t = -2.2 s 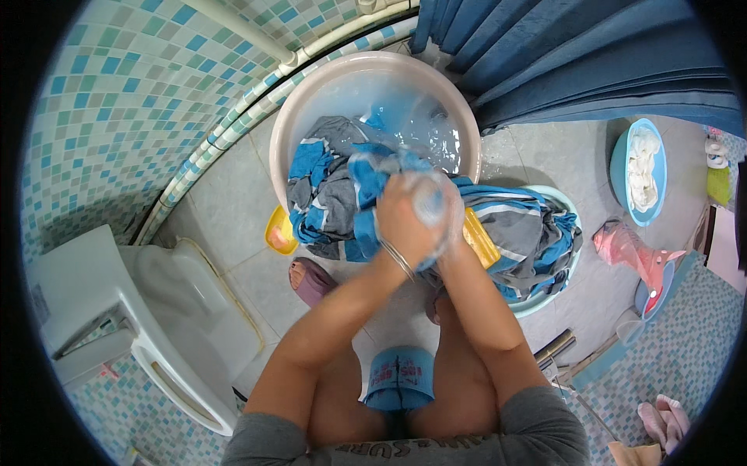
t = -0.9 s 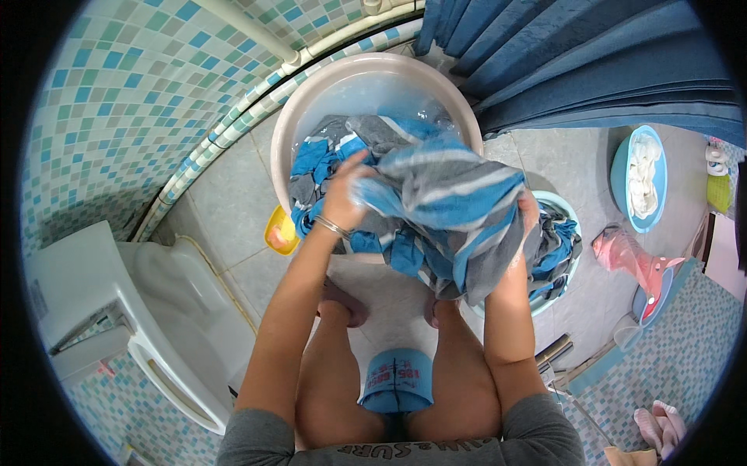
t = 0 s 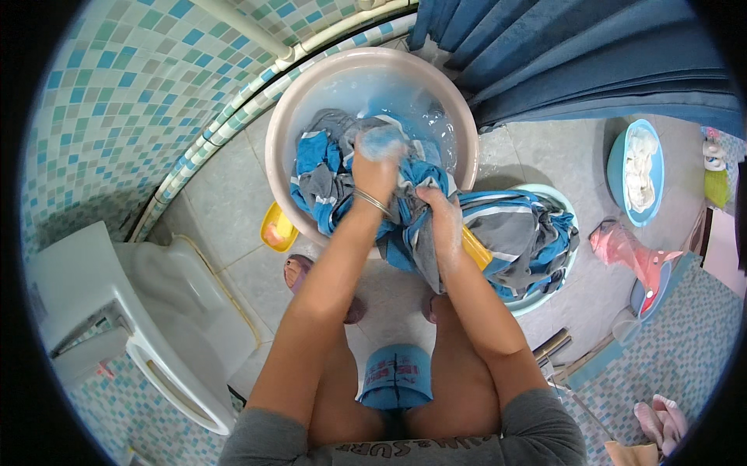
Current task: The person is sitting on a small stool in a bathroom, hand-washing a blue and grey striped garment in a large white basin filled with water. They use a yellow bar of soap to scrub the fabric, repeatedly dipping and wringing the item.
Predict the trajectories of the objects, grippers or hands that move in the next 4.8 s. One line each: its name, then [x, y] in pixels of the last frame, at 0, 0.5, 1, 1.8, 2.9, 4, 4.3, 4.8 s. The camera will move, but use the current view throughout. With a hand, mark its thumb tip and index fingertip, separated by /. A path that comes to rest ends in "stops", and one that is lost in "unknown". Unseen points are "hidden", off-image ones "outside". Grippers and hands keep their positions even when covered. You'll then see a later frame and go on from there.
blue and grey striped garment: [403, 198] [386, 184] [372, 189] [411, 214] [367, 196] [402, 193] [391, 195] [377, 183]
left hand: [416, 154]/[400, 136] [446, 192]/[427, 181] [441, 182]/[431, 171] [419, 171]/[414, 158] [300, 172]/[317, 168] [321, 167]/[324, 153] [325, 163]/[343, 155] [435, 189]/[426, 171]
right hand: [433, 179]/[423, 179] [441, 173]/[422, 172] [426, 190]/[425, 178] [444, 180]/[428, 182] [386, 210]/[421, 162] [492, 176]/[453, 157] [485, 171]/[438, 145] [443, 168]/[419, 163]

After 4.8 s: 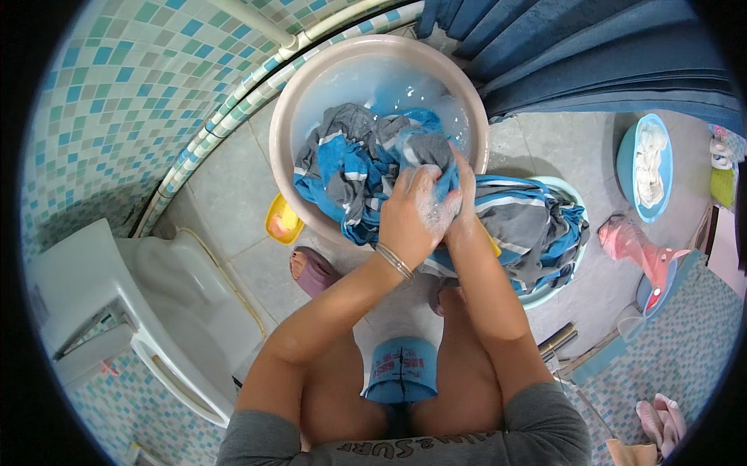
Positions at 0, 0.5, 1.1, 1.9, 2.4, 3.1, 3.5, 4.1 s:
blue and grey striped garment: [379, 175] [409, 206] [413, 194] [410, 187] [382, 177] [393, 209] [382, 209] [372, 213]
left hand: [441, 181]/[431, 162] [415, 156]/[409, 153] [365, 179]/[371, 151] [421, 181]/[417, 164] [322, 182]/[322, 144] [344, 183]/[329, 170] [323, 180]/[311, 165] [334, 223]/[330, 220]
right hand: [449, 159]/[423, 153] [433, 171]/[418, 170] [487, 146]/[453, 138] [435, 163]/[411, 163] [374, 216]/[387, 204] [419, 188]/[403, 170] [416, 242]/[401, 218] [388, 259]/[368, 221]

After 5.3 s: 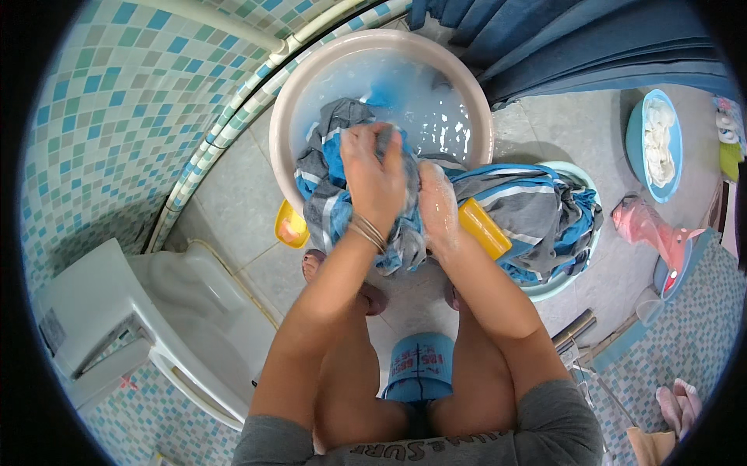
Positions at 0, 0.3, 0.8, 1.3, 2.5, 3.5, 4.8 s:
blue and grey striped garment: [403, 216] [407, 218] [374, 208] [350, 208] [362, 198] [403, 182] [409, 184]
yellow bar of soap: [484, 230] [484, 230] [484, 230] [484, 230] [484, 230] [480, 198] [438, 150]
left hand: [442, 204]/[432, 184] [415, 164]/[400, 169] [448, 210]/[441, 176] [415, 193]/[412, 189] [438, 174]/[421, 175] [331, 124]/[321, 133] [391, 205]/[383, 146]
right hand: [417, 162]/[403, 170] [418, 160]/[404, 162] [435, 151]/[418, 158] [416, 160]/[404, 168] [422, 160]/[410, 168] [474, 220]/[491, 182] [441, 172]/[450, 143]

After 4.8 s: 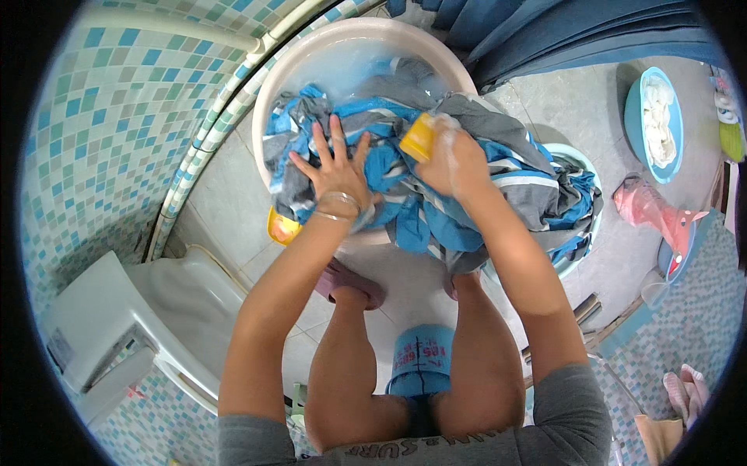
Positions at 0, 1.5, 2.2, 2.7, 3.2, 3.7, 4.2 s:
blue and grey striped garment: [397, 175] [421, 190] [444, 190] [439, 194] [437, 193] [441, 189] [365, 194]
yellow bar of soap: [420, 139] [406, 131] [378, 148] [384, 143] [380, 149] [383, 151] [388, 178]
left hand: [380, 198]/[368, 138] [366, 141]/[347, 107] [344, 208]/[341, 180] [329, 212]/[320, 189] [326, 215]/[319, 200] [336, 235]/[336, 224] [351, 290]/[351, 275]
right hand: [429, 161]/[437, 130] [409, 150]/[419, 122] [362, 168]/[381, 130] [372, 163]/[372, 130] [373, 170]/[369, 138] [383, 176]/[381, 135] [407, 200]/[382, 149]

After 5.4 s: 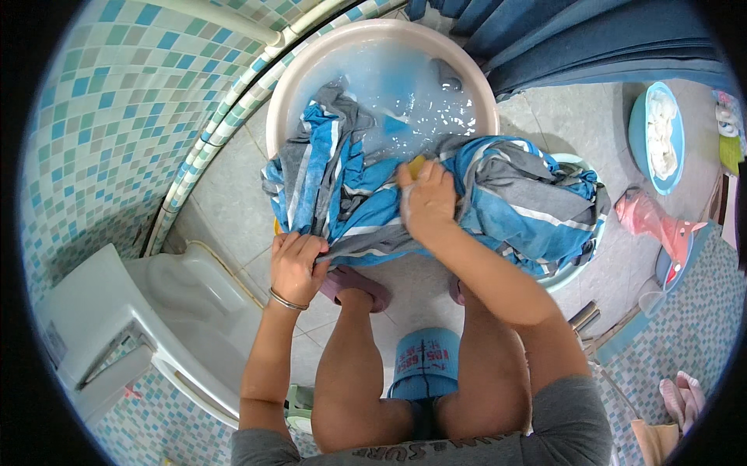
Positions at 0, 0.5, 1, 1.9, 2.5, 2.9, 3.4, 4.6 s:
blue and grey striped garment: [391, 210] [409, 203] [415, 198] [460, 192] [424, 193] [427, 181] [438, 190] [435, 195]
yellow bar of soap: [413, 169] [451, 154] [458, 189] [414, 209] [514, 146] [528, 156] [361, 143] [535, 200]
left hand: [324, 260]/[323, 252] [333, 262]/[332, 245] [423, 263]/[423, 244] [374, 274]/[374, 264] [368, 242]/[376, 192] [334, 141]/[322, 144] [312, 143]/[334, 150] [331, 203]/[332, 186]
right hand: [410, 194]/[401, 168] [453, 178]/[438, 153] [450, 216]/[450, 174] [419, 227]/[400, 204] [507, 163]/[517, 128] [513, 170]/[538, 133] [331, 186]/[340, 133] [527, 219]/[554, 181]

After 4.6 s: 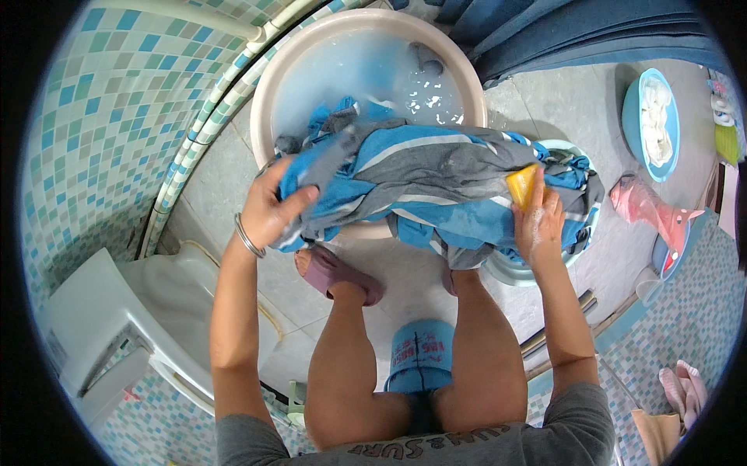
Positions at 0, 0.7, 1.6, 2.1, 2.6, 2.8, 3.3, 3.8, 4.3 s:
blue and grey striped garment: [420, 184] [405, 193] [417, 199] [417, 188] [417, 166] [400, 184] [391, 189] [432, 175] [395, 184]
yellow bar of soap: [524, 186] [535, 198] stops
left hand: [314, 196]/[315, 179] [361, 237]/[333, 164] [362, 229]/[364, 178] [368, 223]/[355, 166] [354, 110]/[356, 81] [440, 134]/[435, 94] [471, 133]/[457, 118] [419, 104]/[420, 108] [469, 143]/[459, 142]
right hand: [517, 206]/[544, 166] [441, 185]/[448, 163] [451, 174]/[474, 166] [443, 141]/[448, 137] [478, 114]/[473, 124] [466, 108]/[446, 110] [458, 122]/[444, 118] [475, 113]/[456, 111] [449, 126]/[442, 128]

